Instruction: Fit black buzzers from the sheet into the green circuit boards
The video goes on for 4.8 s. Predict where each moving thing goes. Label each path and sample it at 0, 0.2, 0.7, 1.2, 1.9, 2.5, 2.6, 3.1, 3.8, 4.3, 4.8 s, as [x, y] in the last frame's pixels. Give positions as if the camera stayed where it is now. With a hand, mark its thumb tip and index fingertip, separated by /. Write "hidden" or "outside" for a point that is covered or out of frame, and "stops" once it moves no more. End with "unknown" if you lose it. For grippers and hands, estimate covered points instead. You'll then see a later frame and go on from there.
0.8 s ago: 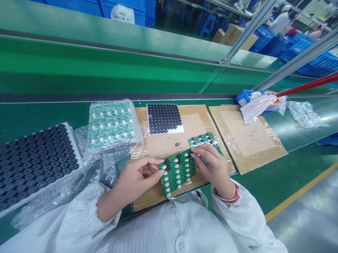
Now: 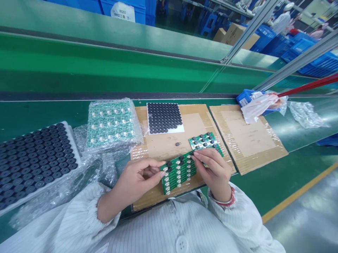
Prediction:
green circuit board, partly fitted with buzzers: [178, 174] [178, 173] [179, 172] [179, 173] [179, 173] [177, 172] [177, 170] [171, 165] [168, 163] [168, 162] [169, 160]
round black buzzer: [189, 157] [189, 157] [190, 156] [191, 157] [195, 157] [191, 154] [189, 154] [183, 144] [179, 138] [179, 140] [180, 140]
round black buzzer: [177, 144] [177, 144] [177, 144] [177, 144] [177, 144] [177, 144] [177, 144] hidden hidden [227, 147] [231, 156]
left hand: [163, 173]/[165, 166] [163, 174]/[165, 167] [163, 175]/[166, 168] [163, 177]/[168, 170] [162, 179]/[168, 176] [160, 176]/[164, 175] [159, 173]/[163, 168] [157, 161]/[154, 154] [150, 153]/[148, 144] [155, 153]/[151, 146] [157, 152]/[152, 146]
right hand: [196, 158]/[194, 155] [196, 157]/[193, 155] [195, 158]/[195, 156] [196, 159]/[195, 157] [199, 164]/[198, 159] [197, 163]/[194, 156] [196, 163]/[194, 154] [196, 140]/[192, 139] [182, 144]/[180, 145] [226, 150]/[225, 146] [229, 159]/[232, 157]

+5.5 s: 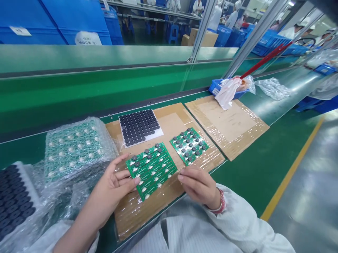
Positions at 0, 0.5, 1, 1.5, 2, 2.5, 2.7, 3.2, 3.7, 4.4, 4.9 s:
green circuit board, partly fitted with buzzers: [152, 170] [152, 170] [153, 170] [158, 176] [160, 178] [159, 181] stops
round black buzzer: [157, 145] [159, 145] [159, 146] [166, 151] [168, 150] [169, 152] stops
round black buzzer: [179, 174] [178, 179] [179, 175] [173, 165] [171, 164] [172, 165] [169, 165] [167, 164] [167, 165] stops
left hand: [141, 174]/[130, 154] [141, 177]/[135, 161] [141, 177]/[134, 156] [147, 183]/[140, 161] [148, 188]/[143, 164] [148, 193]/[146, 168] [149, 195]/[148, 169] stops
right hand: [185, 179]/[180, 176] [182, 184]/[178, 181] [184, 180]/[180, 177] [179, 167]/[175, 163] [179, 166]/[179, 161] [180, 167]/[180, 163] [179, 166]/[176, 164] [179, 166]/[170, 164] [177, 168]/[171, 168] [179, 167]/[176, 164] [182, 169]/[174, 168]

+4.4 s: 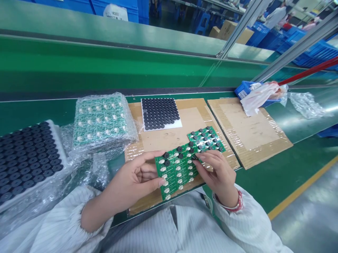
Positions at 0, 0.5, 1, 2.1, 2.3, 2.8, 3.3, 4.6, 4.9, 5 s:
green circuit board, partly fitted with buzzers: [176, 171] [177, 172] [177, 171] [175, 165] [173, 163] stops
round black buzzer: [191, 145] [191, 146] [191, 147] [185, 141] [183, 138] [179, 138] stops
round black buzzer: [194, 157] [193, 158] [192, 158] [188, 151] [185, 149] [182, 148] [182, 150] [183, 150] hidden hidden
round black buzzer: hidden hidden hidden hidden hidden [172, 123] [171, 122] [186, 140] [182, 146] [182, 146]
left hand: [166, 179]/[164, 155] [166, 181]/[165, 156] [167, 182]/[166, 157] [163, 169]/[159, 147] [162, 165]/[156, 144] [162, 163]/[156, 144] [162, 164]/[156, 145] [162, 164]/[157, 145] [163, 165]/[162, 147] [163, 165]/[162, 147]
right hand: [196, 161]/[199, 157] [199, 164]/[194, 161] [199, 165]/[193, 161] [205, 160]/[192, 154] [208, 139]/[198, 135] [173, 124]/[172, 123] [175, 123]/[170, 123] [190, 144]/[183, 139] [186, 148]/[180, 141] [186, 149]/[180, 142]

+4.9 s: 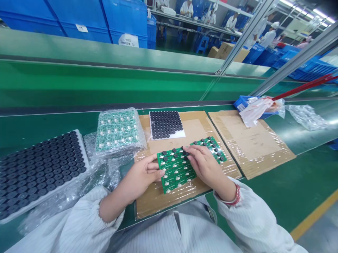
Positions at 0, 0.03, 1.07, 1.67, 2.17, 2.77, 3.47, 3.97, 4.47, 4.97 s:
round black buzzer: [186, 154] [186, 154] [186, 155] [184, 161] [179, 161] [178, 161] [178, 162] [180, 164] [178, 161] [176, 161]
right hand: [190, 156]/[184, 150] [189, 157]/[184, 150] [192, 157]/[185, 150] [189, 162]/[183, 158] [183, 164]/[178, 160] [182, 165]/[177, 161] [183, 166]/[177, 161] [184, 167]/[178, 165] [191, 169]/[176, 162] [183, 136]/[179, 136]

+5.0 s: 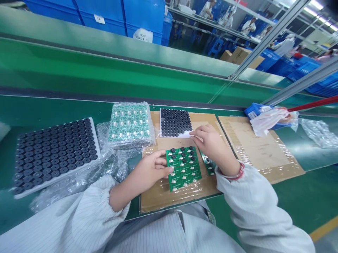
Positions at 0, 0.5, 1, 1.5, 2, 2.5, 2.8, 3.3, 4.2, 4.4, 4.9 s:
round black buzzer: hidden [183, 132] [188, 134] [185, 162] [176, 164] [177, 166] [177, 167] [178, 165] [177, 164] [178, 163] [181, 165]
left hand: [176, 170]/[173, 154] [176, 168]/[174, 153] [175, 169]/[174, 153] [178, 171]/[176, 155] [180, 172]/[176, 154] [179, 171]/[177, 155] [178, 173]/[175, 152] [178, 174]/[174, 152] [180, 175]/[175, 152] stops
right hand: [193, 136]/[189, 136] [184, 133]/[182, 132] [189, 136]/[186, 133] [187, 164]/[184, 161] [179, 166]/[174, 162] [183, 169]/[176, 165] [183, 172]/[175, 167] [182, 168]/[177, 166] [182, 170]/[176, 168] [182, 170]/[176, 168] [185, 166]/[181, 167]

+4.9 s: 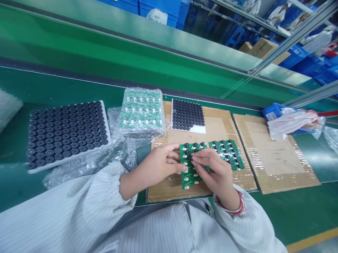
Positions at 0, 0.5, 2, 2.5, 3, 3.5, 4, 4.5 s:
round black buzzer: [192, 160] [190, 160] [188, 162] [190, 161] [193, 163] [193, 164] stops
left hand: [190, 172]/[186, 146] [189, 171]/[182, 145] [190, 173]/[187, 147] [190, 172]/[188, 146] [191, 173]/[190, 146] [191, 175]/[194, 147] [190, 177]/[195, 151] [189, 176]/[193, 150]
right hand: [196, 161]/[193, 162] [193, 163]/[191, 164] [191, 166]/[188, 163] [192, 165]/[191, 164] [197, 168]/[194, 167] [198, 171]/[195, 169] [196, 174]/[195, 172] [195, 171]/[194, 172]

